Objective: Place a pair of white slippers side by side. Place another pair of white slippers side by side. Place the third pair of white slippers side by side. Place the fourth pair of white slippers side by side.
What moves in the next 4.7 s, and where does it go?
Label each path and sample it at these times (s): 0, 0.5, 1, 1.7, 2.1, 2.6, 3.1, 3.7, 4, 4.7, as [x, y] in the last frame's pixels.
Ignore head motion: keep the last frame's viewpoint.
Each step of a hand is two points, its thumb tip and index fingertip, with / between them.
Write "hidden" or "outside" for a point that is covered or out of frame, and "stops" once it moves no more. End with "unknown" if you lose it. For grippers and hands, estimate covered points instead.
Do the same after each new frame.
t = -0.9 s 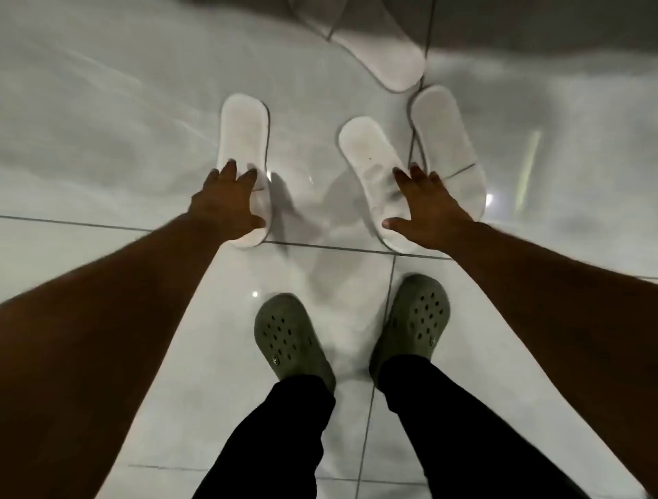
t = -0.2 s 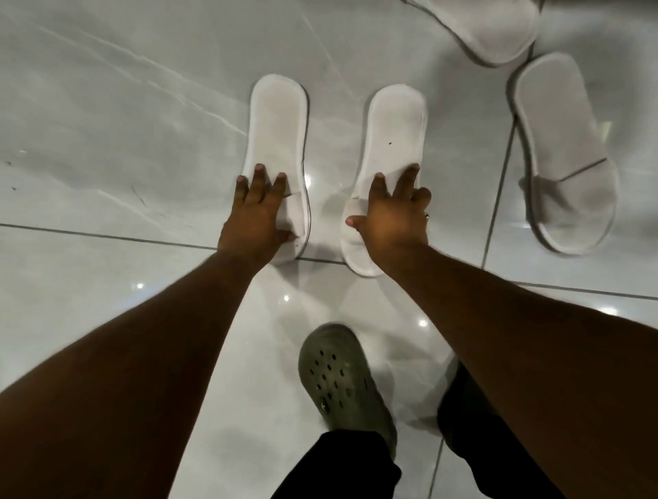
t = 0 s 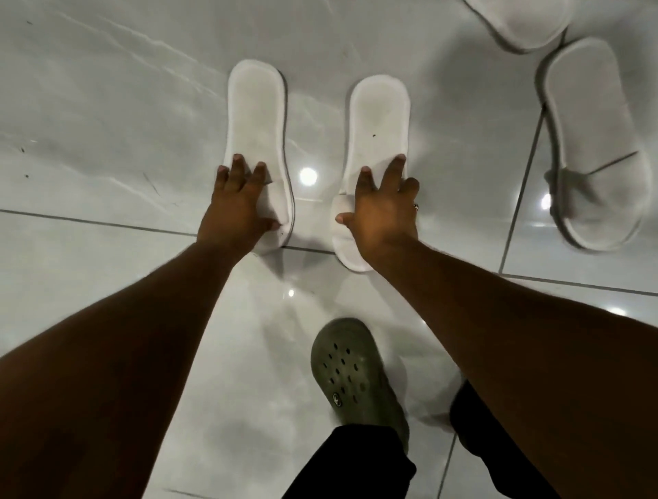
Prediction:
white slipper: [257, 154] [255, 159] [256, 155] [256, 155] [256, 155] [256, 155] [256, 155] [206, 155] [100, 137] [81, 142]
white slipper with dark speck: [373, 172] [333, 170] [338, 174] [338, 174] [338, 174] [338, 174] [338, 174] [271, 161] [171, 145] [151, 134]
white slipper: [514, 16] [514, 16] [514, 16] [569, 49] [553, 126] [559, 174] [552, 174] stops
white slipper: [595, 144] [595, 144] [591, 140] [617, 138] [617, 171] [640, 194] [602, 236] stops
left hand: [276, 221]/[258, 160] [273, 230]/[253, 165] [449, 37]/outside [526, 94]/[502, 69] [495, 205]/[518, 144] [509, 241]/[539, 190] [337, 237]/[336, 158] [215, 230]/[214, 153] [132, 214]/[117, 134] [259, 232]/[253, 121]
right hand: [339, 212]/[370, 165] [344, 209]/[370, 158] [547, 199]/[582, 135] [574, 186]/[625, 137] [580, 219]/[616, 176] [602, 236]/[639, 200] [445, 246]/[494, 166] [273, 235]/[271, 159] [185, 217]/[174, 143] [382, 219]/[433, 148]

